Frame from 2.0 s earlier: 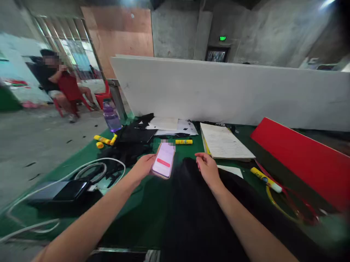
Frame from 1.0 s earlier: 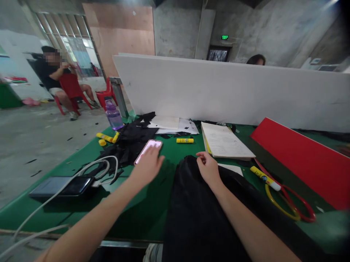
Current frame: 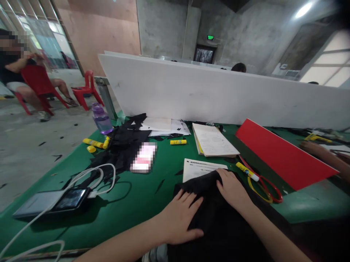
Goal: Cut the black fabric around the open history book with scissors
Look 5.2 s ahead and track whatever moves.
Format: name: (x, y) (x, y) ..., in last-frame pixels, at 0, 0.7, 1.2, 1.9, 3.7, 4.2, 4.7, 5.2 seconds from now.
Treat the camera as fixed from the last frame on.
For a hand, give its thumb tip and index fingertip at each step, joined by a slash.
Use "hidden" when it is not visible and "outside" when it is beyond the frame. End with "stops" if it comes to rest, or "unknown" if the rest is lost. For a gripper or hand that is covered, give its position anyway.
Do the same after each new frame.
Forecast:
large black fabric: (219, 222) (214, 217) (227, 222) (214, 224) hidden (243, 217) (249, 221) (244, 211)
history book with a red cover: (198, 170) (198, 170) (203, 200) (204, 166) (213, 211) (205, 205) (207, 209) (208, 211)
left hand: (205, 235)/(206, 198) (176, 179)/(178, 176) (199, 174)/(201, 173) (198, 179)/(195, 168) (172, 175)/(168, 170) (172, 177)/(170, 173) (175, 180)/(172, 170) (175, 180)/(173, 169)
right hand: (219, 180)/(214, 169) (219, 175)/(220, 163) stops

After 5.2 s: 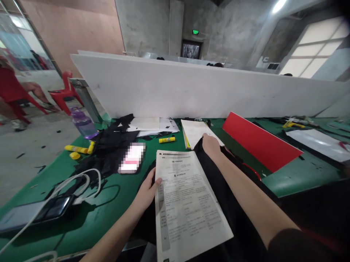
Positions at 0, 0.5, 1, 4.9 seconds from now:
large black fabric: (227, 196) (229, 197) (225, 186) (235, 201)
left hand: (161, 177)/(161, 166) (161, 178)/(160, 168) (162, 179)/(159, 169) (162, 159)/(163, 154)
right hand: (205, 139)/(204, 137) (208, 148)/(207, 139) (217, 197)/(227, 212) unknown

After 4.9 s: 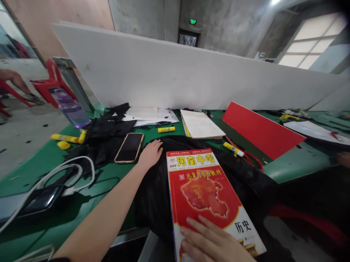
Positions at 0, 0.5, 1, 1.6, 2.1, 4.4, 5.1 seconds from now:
large black fabric: (243, 186) (245, 190) (240, 189) (167, 199) (167, 199) (167, 215) (248, 204)
history book with a red cover: hidden (205, 198) (205, 198) (210, 190) (208, 181) (208, 184) (209, 187)
left hand: (162, 148)/(163, 143) (166, 149)/(163, 143) (165, 149)/(163, 143) (165, 150)/(164, 143) (164, 196)/(165, 200) (140, 261)/(137, 227) (193, 210)/(197, 189)

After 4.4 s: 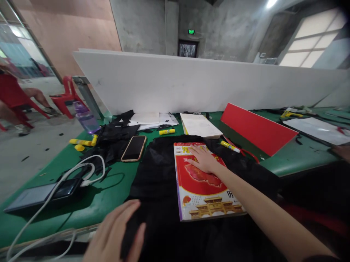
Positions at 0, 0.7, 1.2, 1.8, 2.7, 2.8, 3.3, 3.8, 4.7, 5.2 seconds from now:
large black fabric: (161, 196) (236, 193) stops
history book with a red cover: (203, 178) (205, 181) (197, 183) (186, 181) (193, 188) (192, 188) (187, 183) (184, 179) (187, 190) (188, 187)
left hand: (140, 229)/(138, 204) (187, 199)/(191, 180) (175, 204)/(181, 183) (174, 183)/(171, 166) (174, 183)/(169, 163) (173, 182)/(169, 163) (168, 175)/(165, 159) (166, 171)/(164, 157) (169, 184)/(158, 166) (171, 180)/(160, 164)
right hand: (188, 161)/(188, 148) (210, 147)/(206, 144) (216, 148)/(216, 136) (211, 152)/(202, 145) (210, 162)/(202, 153) (210, 161)/(201, 153) (210, 160)/(202, 152) (208, 160)/(205, 151) (201, 150)/(201, 142) (197, 150)/(198, 145)

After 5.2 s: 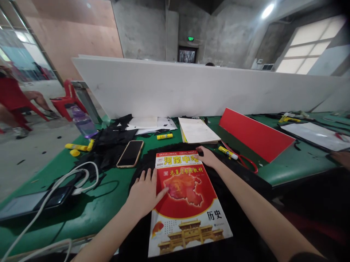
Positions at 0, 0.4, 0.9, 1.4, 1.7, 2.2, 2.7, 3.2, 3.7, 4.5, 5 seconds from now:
large black fabric: (229, 204) (228, 203) (227, 207) (231, 205) (230, 196) (177, 205) stops
history book with a red cover: (184, 195) (184, 190) (183, 176) (184, 177) (190, 180) (189, 183) (200, 186) (226, 182) (218, 181) (214, 181) (194, 184)
left hand: (167, 188)/(156, 170) (167, 185)/(156, 168) (169, 170)/(159, 156) (171, 174)/(160, 157) (169, 168)/(164, 158) (162, 168)/(169, 159) (171, 173)/(169, 159) (170, 175)/(168, 161) (163, 170)/(162, 162) (159, 163)/(158, 155) (146, 156)/(148, 149)
right hand: (194, 156)/(195, 150) (195, 154)/(195, 148) (195, 149)/(197, 145) (210, 152)/(212, 148) (215, 139)/(214, 136) (219, 190)/(230, 207) (233, 203)/(229, 205) (263, 199)/(261, 200) (256, 193)/(259, 193) (235, 190)/(234, 185) (201, 206)/(193, 185)

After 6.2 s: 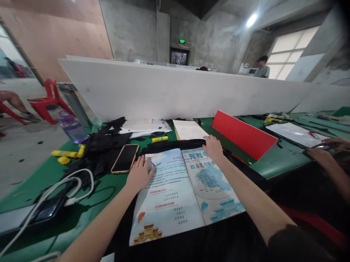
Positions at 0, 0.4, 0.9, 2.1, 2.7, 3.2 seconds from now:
large black fabric: (208, 237) (215, 233) (223, 229) stops
left hand: (154, 168)/(150, 158) (156, 169)/(148, 159) (155, 170)/(146, 158) (153, 168)/(142, 158) (171, 171)/(169, 159) (194, 178)/(194, 161)
right hand: (205, 145)/(205, 138) (212, 137)/(211, 137) (204, 144)/(205, 133) (188, 163)/(187, 150) unknown

